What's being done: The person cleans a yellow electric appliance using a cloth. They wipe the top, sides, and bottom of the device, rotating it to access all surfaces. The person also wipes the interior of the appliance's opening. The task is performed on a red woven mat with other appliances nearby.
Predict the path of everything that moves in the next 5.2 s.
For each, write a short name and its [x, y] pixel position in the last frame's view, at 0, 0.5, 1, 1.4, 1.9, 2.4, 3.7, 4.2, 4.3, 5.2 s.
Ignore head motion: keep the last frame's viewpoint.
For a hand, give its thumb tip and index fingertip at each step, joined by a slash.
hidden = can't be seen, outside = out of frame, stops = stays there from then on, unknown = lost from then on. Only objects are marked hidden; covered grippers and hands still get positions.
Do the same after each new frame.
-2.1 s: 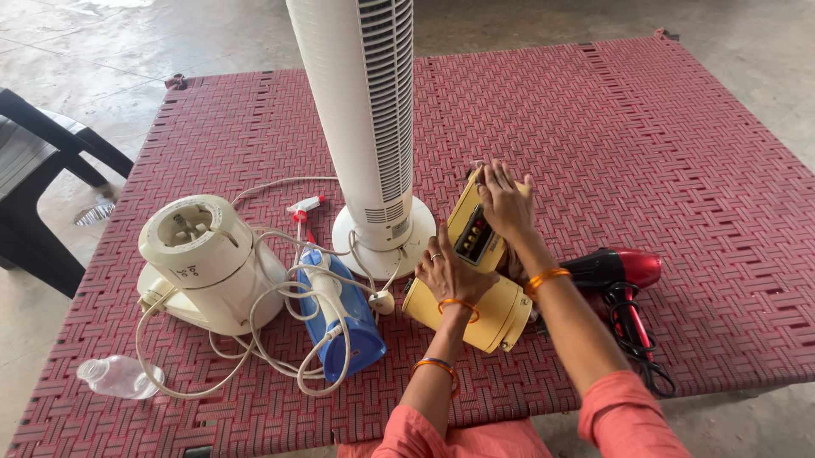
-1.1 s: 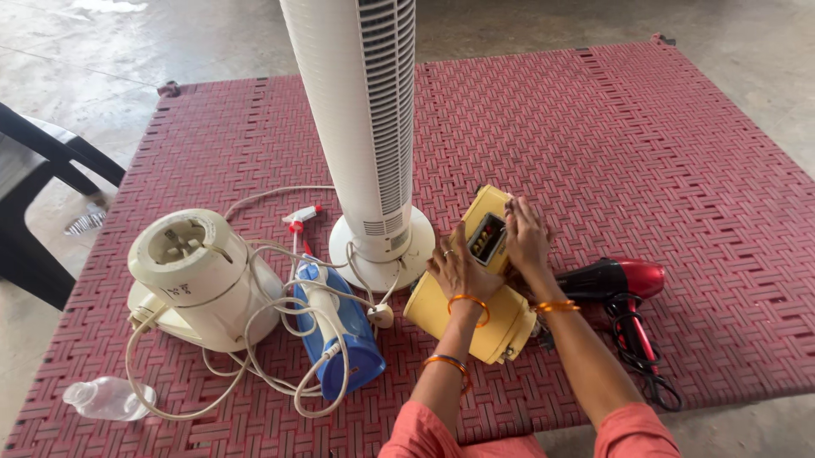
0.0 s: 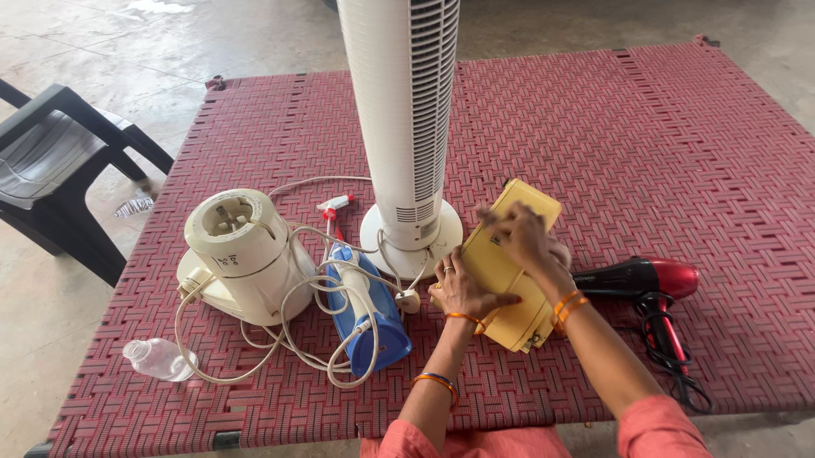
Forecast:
pinkish-brown cloth: [555, 254] [547, 258] [545, 262] [555, 260] [546, 265] [535, 257] [571, 273] [548, 257] [554, 255] [561, 271]
left hand: [518, 301]/[455, 248] [513, 298]/[450, 247] [504, 298]/[436, 243] [511, 298]/[447, 237] [502, 298]/[445, 248] [505, 299]/[447, 247] [508, 298]/[450, 248] [503, 301]/[437, 250] [506, 300]/[439, 250] [505, 299]/[448, 248]
right hand: [491, 229]/[496, 227] [479, 249]/[475, 248] [472, 241]/[465, 238] [489, 240]/[483, 234] [478, 257]/[467, 252] [510, 213]/[504, 211] [525, 253]/[525, 252] [479, 263]/[465, 244] [484, 247]/[467, 229] [520, 266]/[503, 257]

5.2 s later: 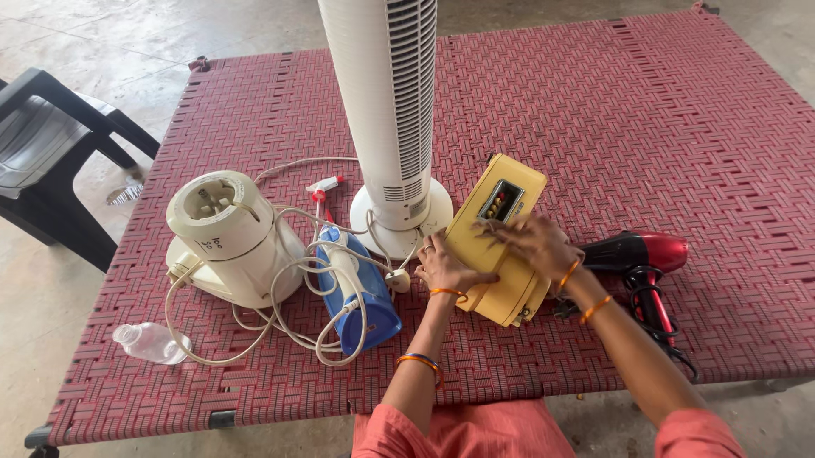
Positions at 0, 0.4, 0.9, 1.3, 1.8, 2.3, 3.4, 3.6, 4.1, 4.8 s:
yellow mixer grinder base: [498, 240] [494, 239] [494, 239] [499, 238] [481, 235] [485, 231] [483, 227] [481, 231] [486, 216] [505, 210]
pinkish-brown cloth: [550, 249] [549, 255] [554, 245] [567, 240] [517, 298] [512, 297] [515, 308] [523, 313] stops
left hand: [496, 278]/[439, 231] [491, 278]/[437, 232] [495, 278]/[439, 232] [499, 277]/[443, 227] [478, 284]/[415, 235] [478, 289]/[424, 240] [463, 263]/[441, 258] [480, 270]/[453, 270] [506, 245]/[496, 235] [508, 237]/[497, 215]
right hand: [510, 245]/[493, 238] [531, 181]/[523, 171] [523, 198]/[512, 178] [582, 208]/[578, 196] [474, 224]/[494, 220] [480, 229]/[477, 217] [520, 236]/[530, 237] [524, 233]/[532, 235] [549, 226]/[552, 213] [549, 241]/[560, 222]

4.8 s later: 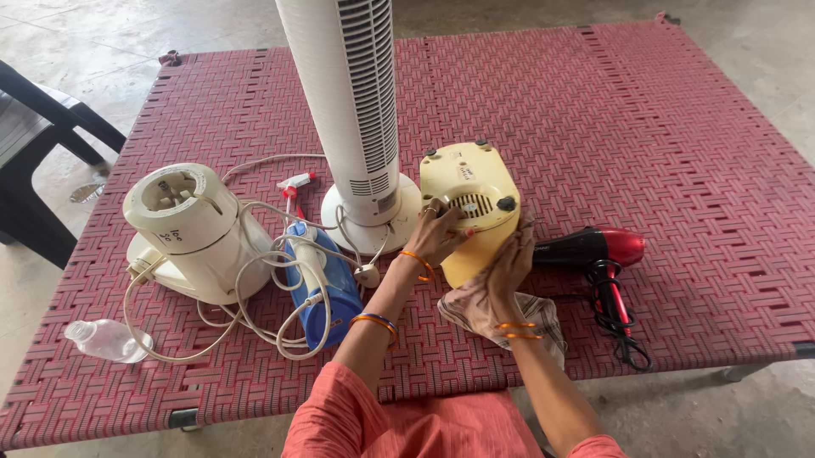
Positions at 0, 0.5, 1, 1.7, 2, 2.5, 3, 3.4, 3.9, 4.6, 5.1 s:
pinkish-brown cloth: [490, 305] [481, 302] [496, 313] [499, 301] [489, 304] [490, 299] [486, 297] [495, 299] [514, 322] [514, 314] [525, 315]
left hand: [474, 235]/[464, 213] [469, 214]/[459, 218] [485, 224]/[465, 228] [489, 231]/[464, 228] [478, 224]/[450, 229] [489, 239]/[458, 220] [481, 229]/[456, 225] [486, 227]/[461, 223] [487, 228]/[472, 225] [542, 286]/[531, 230] [528, 271]/[521, 244]
right hand: [514, 239]/[525, 221] [513, 233]/[523, 213] [453, 261]/[461, 244] [530, 225]/[527, 219] [494, 245]/[501, 240] [500, 244]/[517, 237] [500, 234]/[511, 232] [524, 226]/[528, 226] [442, 269]/[442, 255] [554, 237]/[564, 228] [533, 211]/[530, 195]

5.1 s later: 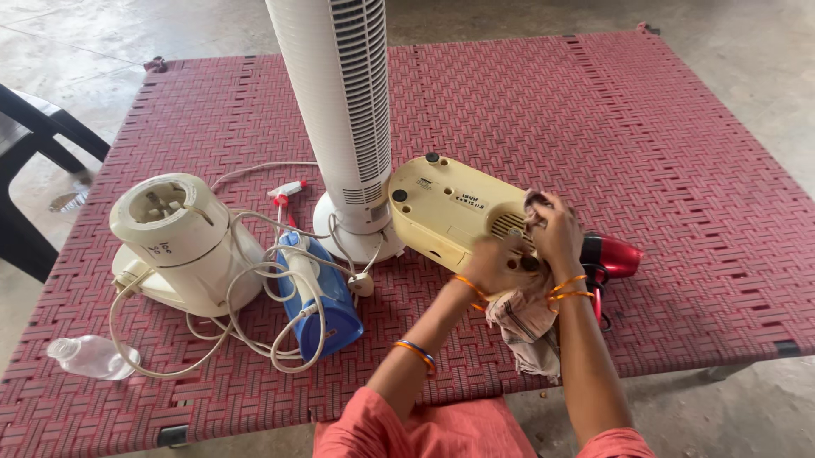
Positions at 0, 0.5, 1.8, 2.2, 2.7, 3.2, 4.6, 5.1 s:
yellow mixer grinder base: [463, 216] [477, 223] [453, 249] [448, 256] [446, 251] [459, 249] [458, 262] [460, 264]
pinkish-brown cloth: [527, 318] [537, 314] [548, 317] [538, 267] [532, 282] [514, 281] [484, 285] [487, 296]
left hand: [529, 275]/[522, 248] [436, 196]/[400, 173] [397, 222]/[372, 191] [411, 218]/[379, 181] [414, 220]/[382, 181] [418, 196]/[393, 174] [441, 215]/[418, 179] [439, 213]/[421, 179]
right hand: [532, 215]/[529, 199] [540, 240]/[527, 232] [556, 250]/[560, 241] [558, 191]/[557, 186] [503, 216]/[515, 198] [435, 235]/[428, 193] [448, 185]/[451, 184] [445, 206]/[451, 203]

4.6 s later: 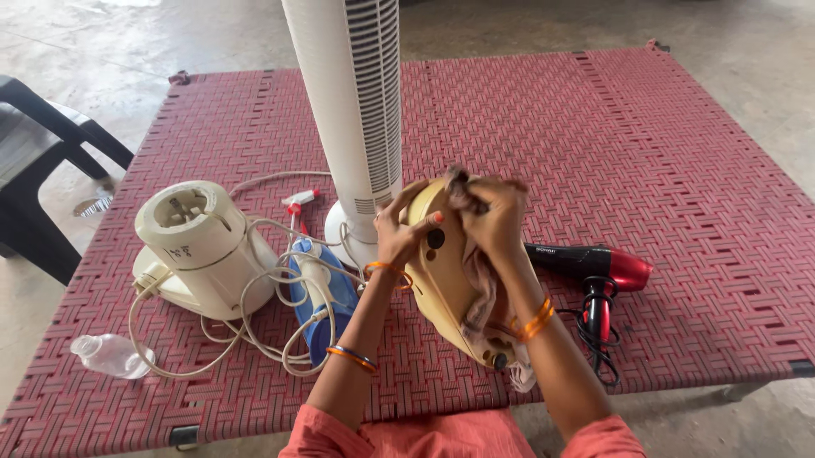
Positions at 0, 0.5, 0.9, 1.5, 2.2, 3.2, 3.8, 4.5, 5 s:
pinkish-brown cloth: [486, 290] [490, 301] [489, 289] [491, 294] [492, 299] [489, 299] [515, 288] [516, 295] [517, 295]
left hand: [445, 221]/[423, 186] [443, 219]/[427, 185] [444, 216]/[424, 188] [442, 217]/[425, 187] [449, 213]/[428, 189] [439, 216]/[420, 190] [439, 196]/[421, 176] [434, 192]/[426, 174] [444, 200]/[434, 175]
right hand: [453, 191]/[456, 191] [450, 212]/[456, 209] [457, 195]/[464, 193] [452, 218]/[458, 207] [467, 189]/[477, 167] [482, 196]/[475, 173] [458, 235]/[449, 214] [462, 260]/[441, 248] [515, 198]/[512, 174]

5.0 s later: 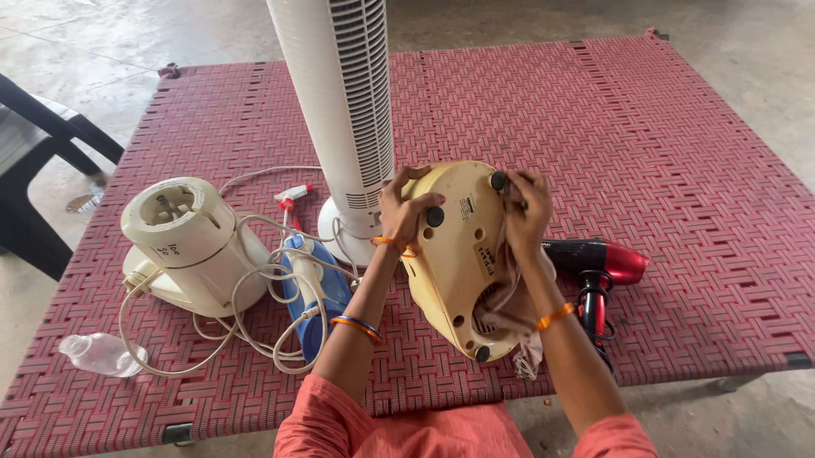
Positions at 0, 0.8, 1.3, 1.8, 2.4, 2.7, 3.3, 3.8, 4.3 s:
yellow mixer grinder base: [463, 257] [462, 258] [462, 257] [463, 247] [463, 245] [462, 235] stops
pinkish-brown cloth: [513, 293] [517, 279] [514, 262] [530, 311] [522, 285] [532, 290] [531, 308] [544, 306] [526, 309]
left hand: [437, 198]/[426, 173] [438, 199]/[426, 174] [439, 196]/[424, 174] [435, 177]/[425, 162] [438, 176]/[430, 157] [440, 164]/[434, 148] [441, 161]/[440, 145] [440, 158]/[437, 143] [434, 155]/[432, 141]
right hand: [510, 195]/[506, 170] [468, 242]/[456, 211] [462, 200]/[452, 169] [514, 261]/[510, 225] [471, 279]/[458, 246] [491, 236]/[489, 214] [487, 343]/[462, 329] [495, 302]/[490, 287] [489, 300]/[479, 288]

